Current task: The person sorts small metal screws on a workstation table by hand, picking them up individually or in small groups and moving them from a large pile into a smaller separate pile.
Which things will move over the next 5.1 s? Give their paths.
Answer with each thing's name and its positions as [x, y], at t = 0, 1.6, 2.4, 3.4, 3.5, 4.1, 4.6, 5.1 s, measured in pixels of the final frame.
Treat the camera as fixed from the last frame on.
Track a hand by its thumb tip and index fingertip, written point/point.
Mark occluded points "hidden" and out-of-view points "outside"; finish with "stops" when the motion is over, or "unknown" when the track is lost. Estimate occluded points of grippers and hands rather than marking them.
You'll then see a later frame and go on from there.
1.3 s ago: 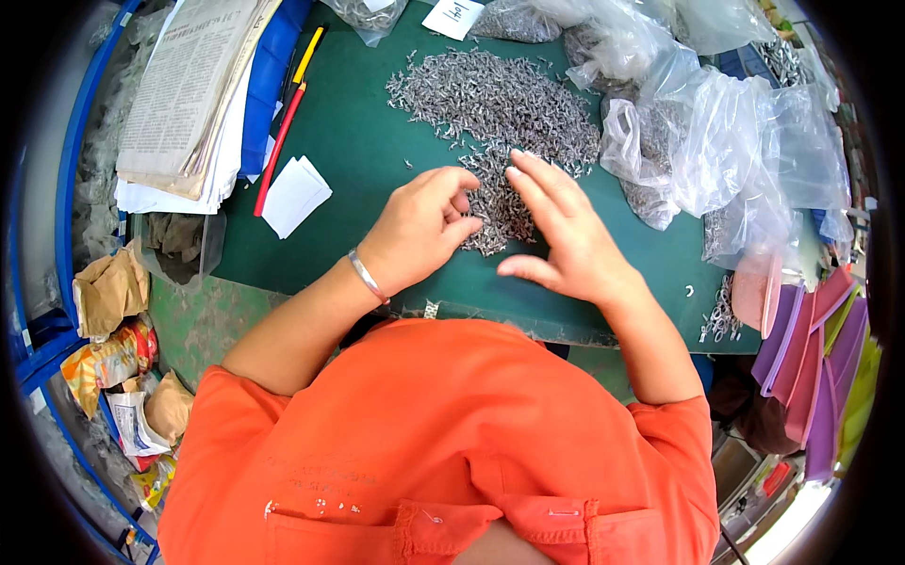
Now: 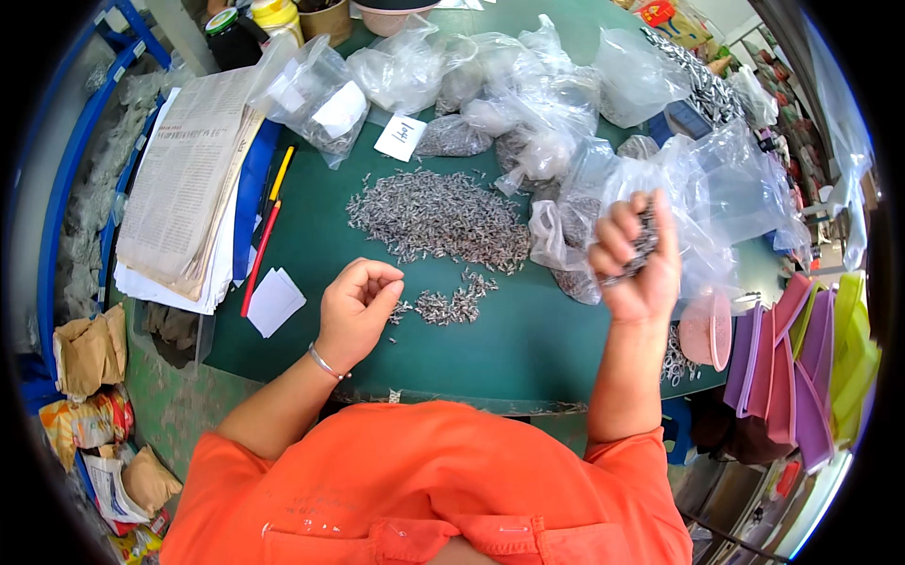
small pile of metal screws: [450, 304] [450, 304] [439, 316] [444, 333] stops
left hand: [395, 285]/[395, 279] [406, 284]/[418, 262] [425, 321]/[426, 288] [415, 272]/[427, 236] [414, 275]/[424, 237] [419, 274]/[432, 231] [434, 292]/[463, 257] [438, 288]/[467, 252]
right hand: [661, 193]/[641, 208] [445, 300]/[437, 269] [454, 341]/[447, 314] [465, 291]/[450, 271] [460, 294]/[445, 276] [496, 300]/[475, 280] [491, 283]/[474, 262] [512, 289]/[495, 263]

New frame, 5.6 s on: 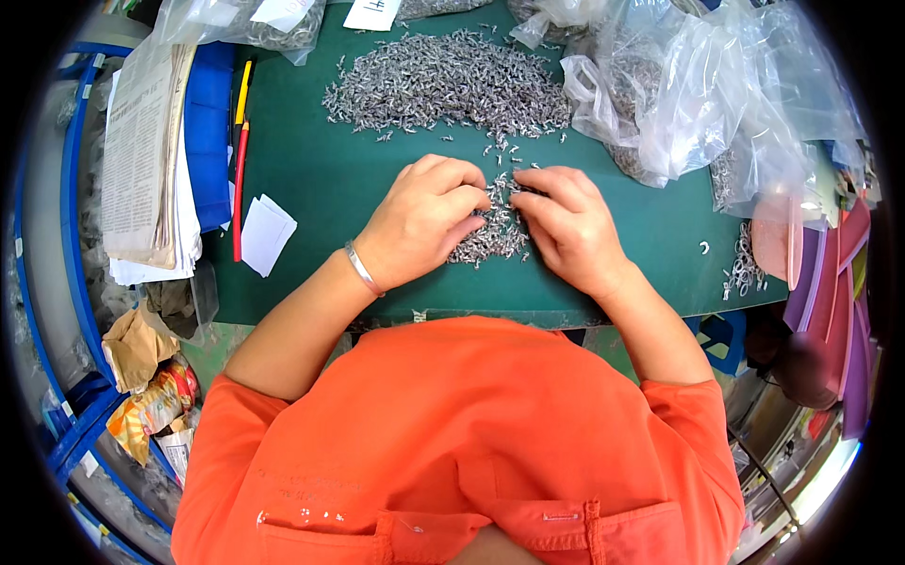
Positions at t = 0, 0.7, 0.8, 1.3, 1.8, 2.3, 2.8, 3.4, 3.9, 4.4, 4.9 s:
small pile of metal screws: [489, 230] [473, 230] [473, 230] [473, 230] [490, 242] [464, 242] [450, 228] [461, 244] [460, 254] [483, 259] [483, 259]
left hand: [473, 219]/[485, 202] [438, 171]/[456, 140] [441, 169]/[460, 134] [440, 182]/[454, 152] [459, 258]/[466, 237] [443, 265]/[447, 215] [424, 249]/[431, 227] [428, 259]/[427, 226] [437, 228]/[448, 184] [444, 232]/[460, 213] [432, 172]/[438, 156]
right hand: [532, 208]/[520, 190] [520, 211]/[498, 195] [525, 196]/[505, 180] [519, 168]/[511, 146] [527, 250]/[521, 238] [492, 279]/[489, 234] [497, 251]/[482, 225] [490, 272]/[502, 186] [473, 274]/[454, 204] [531, 178]/[501, 147] [536, 193]/[528, 177]

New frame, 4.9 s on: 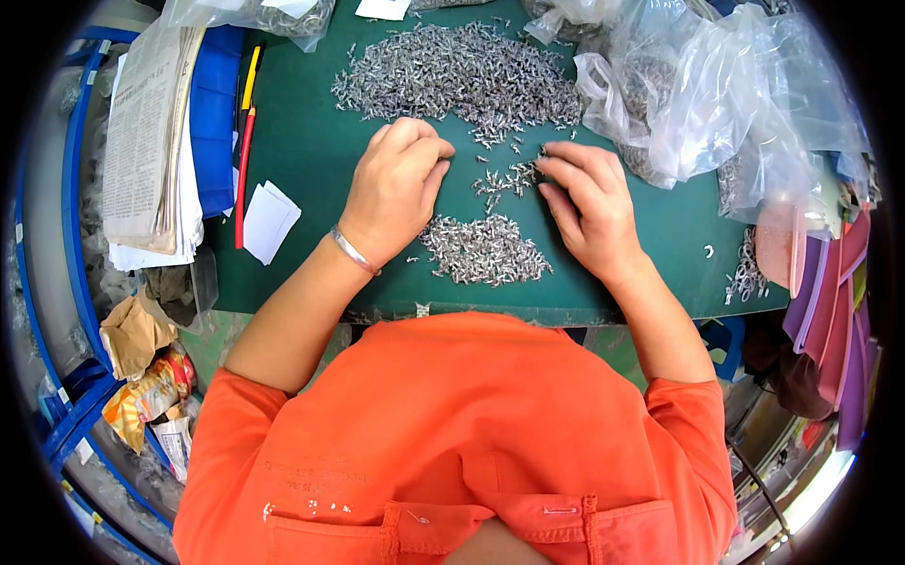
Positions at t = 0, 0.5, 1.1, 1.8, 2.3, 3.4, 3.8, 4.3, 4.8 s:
left hand: [441, 164]/[448, 148] [486, 196]/[492, 157] [471, 219]/[484, 204] [462, 162]/[484, 122] [473, 207]/[480, 201] [464, 158]/[494, 132] [446, 146]/[471, 96] [455, 175]/[488, 145] [450, 193]/[469, 186]
right hand: [545, 190]/[538, 173] [548, 185]/[550, 163] [531, 215]/[507, 194] [560, 155]/[536, 119] [526, 209]/[517, 198] [526, 158]/[499, 132] [528, 160]/[497, 132] [538, 179]/[515, 160] [531, 207]/[516, 194]

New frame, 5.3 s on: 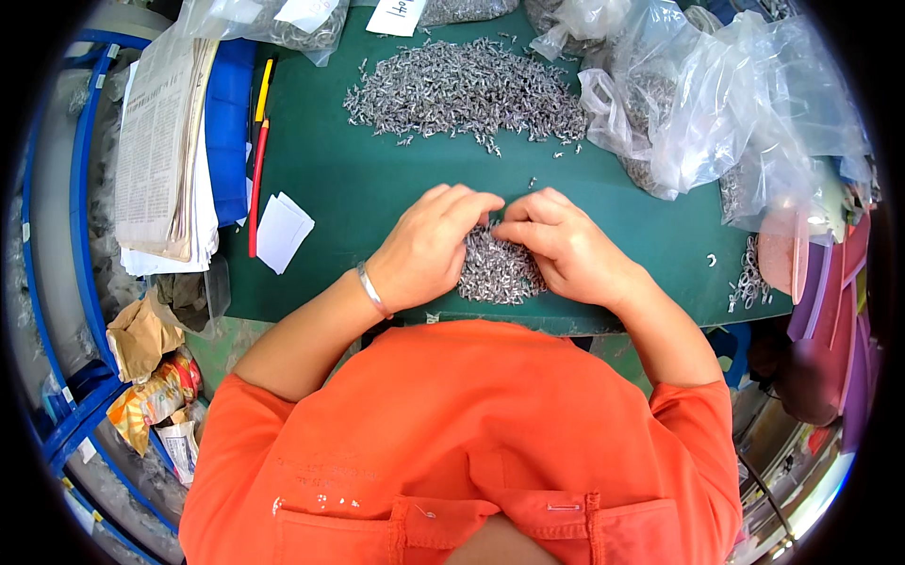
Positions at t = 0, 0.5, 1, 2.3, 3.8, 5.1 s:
left hand: [451, 231]/[496, 203] [440, 162]/[475, 118] [463, 193]/[475, 178] [462, 183]/[471, 154] [440, 190]/[469, 140] [437, 194]/[471, 151]
right hand: [533, 241]/[502, 224] [533, 170]/[503, 144] [545, 206]/[530, 191] [528, 188]/[497, 163] [538, 185]/[504, 160] [549, 188]/[517, 169]

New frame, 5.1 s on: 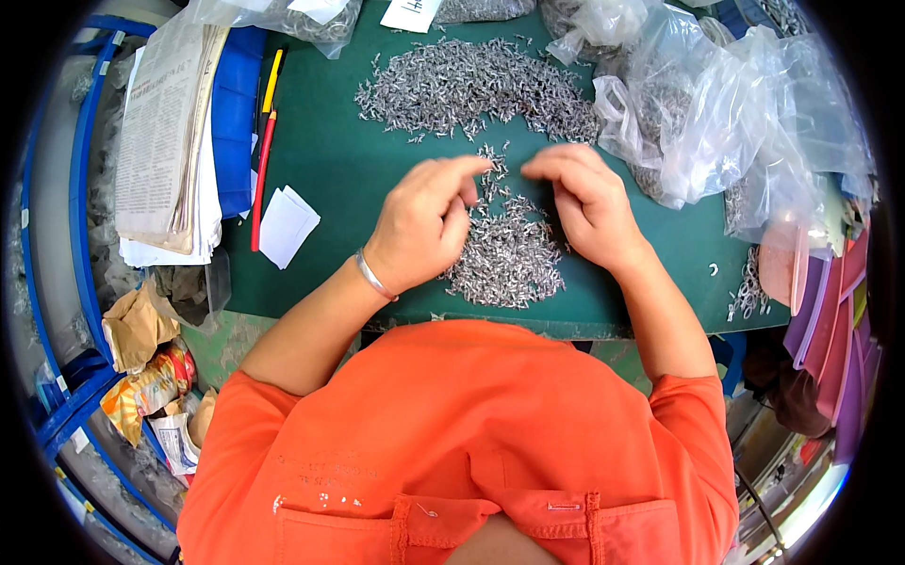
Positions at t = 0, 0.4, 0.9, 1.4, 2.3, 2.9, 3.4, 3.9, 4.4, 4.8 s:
left hand: [446, 194]/[482, 152] [448, 233]/[494, 209] [418, 146]/[434, 99] [447, 183]/[474, 137] [478, 213]/[510, 185] [488, 238]/[517, 223] [455, 207]/[481, 163] [458, 230]/[492, 199] [432, 196]/[451, 138] [449, 228]/[489, 194]
right hand: [557, 192]/[526, 172] [538, 241]/[500, 229] [503, 162]/[466, 134] [553, 192]/[522, 165] [565, 214]/[543, 185] [564, 197]/[538, 168] [572, 194]/[544, 157] [534, 237]/[496, 214] [541, 198]/[507, 169] [536, 224]/[499, 205]

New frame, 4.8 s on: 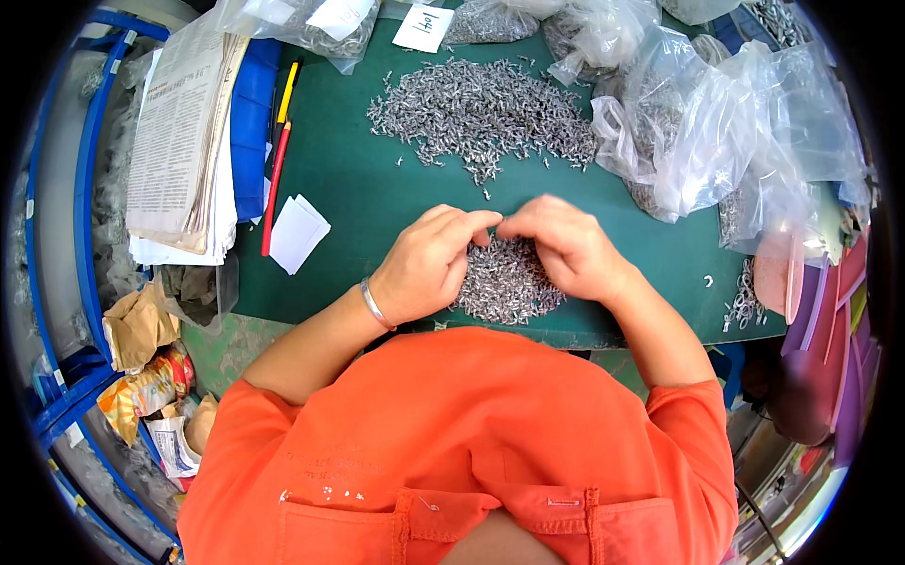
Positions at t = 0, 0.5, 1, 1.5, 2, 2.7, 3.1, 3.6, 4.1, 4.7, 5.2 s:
left hand: [453, 239]/[491, 208] [445, 202]/[469, 148] [457, 227]/[488, 185] [457, 199]/[485, 141] [463, 207]/[495, 158] [451, 178]/[462, 127] [456, 193]/[473, 163] [437, 180]/[459, 159] [439, 191]/[443, 182] [455, 217]/[460, 209] [457, 222]/[465, 208]
right hand: [536, 236]/[500, 218] [536, 200]/[502, 168] [542, 213]/[506, 189] [549, 191]/[518, 155] [540, 197]/[507, 166] [543, 181]/[513, 144] [538, 208]/[502, 184] [525, 189]/[494, 170] [536, 200]/[509, 181] [533, 212]/[504, 199] [518, 212]/[487, 198]

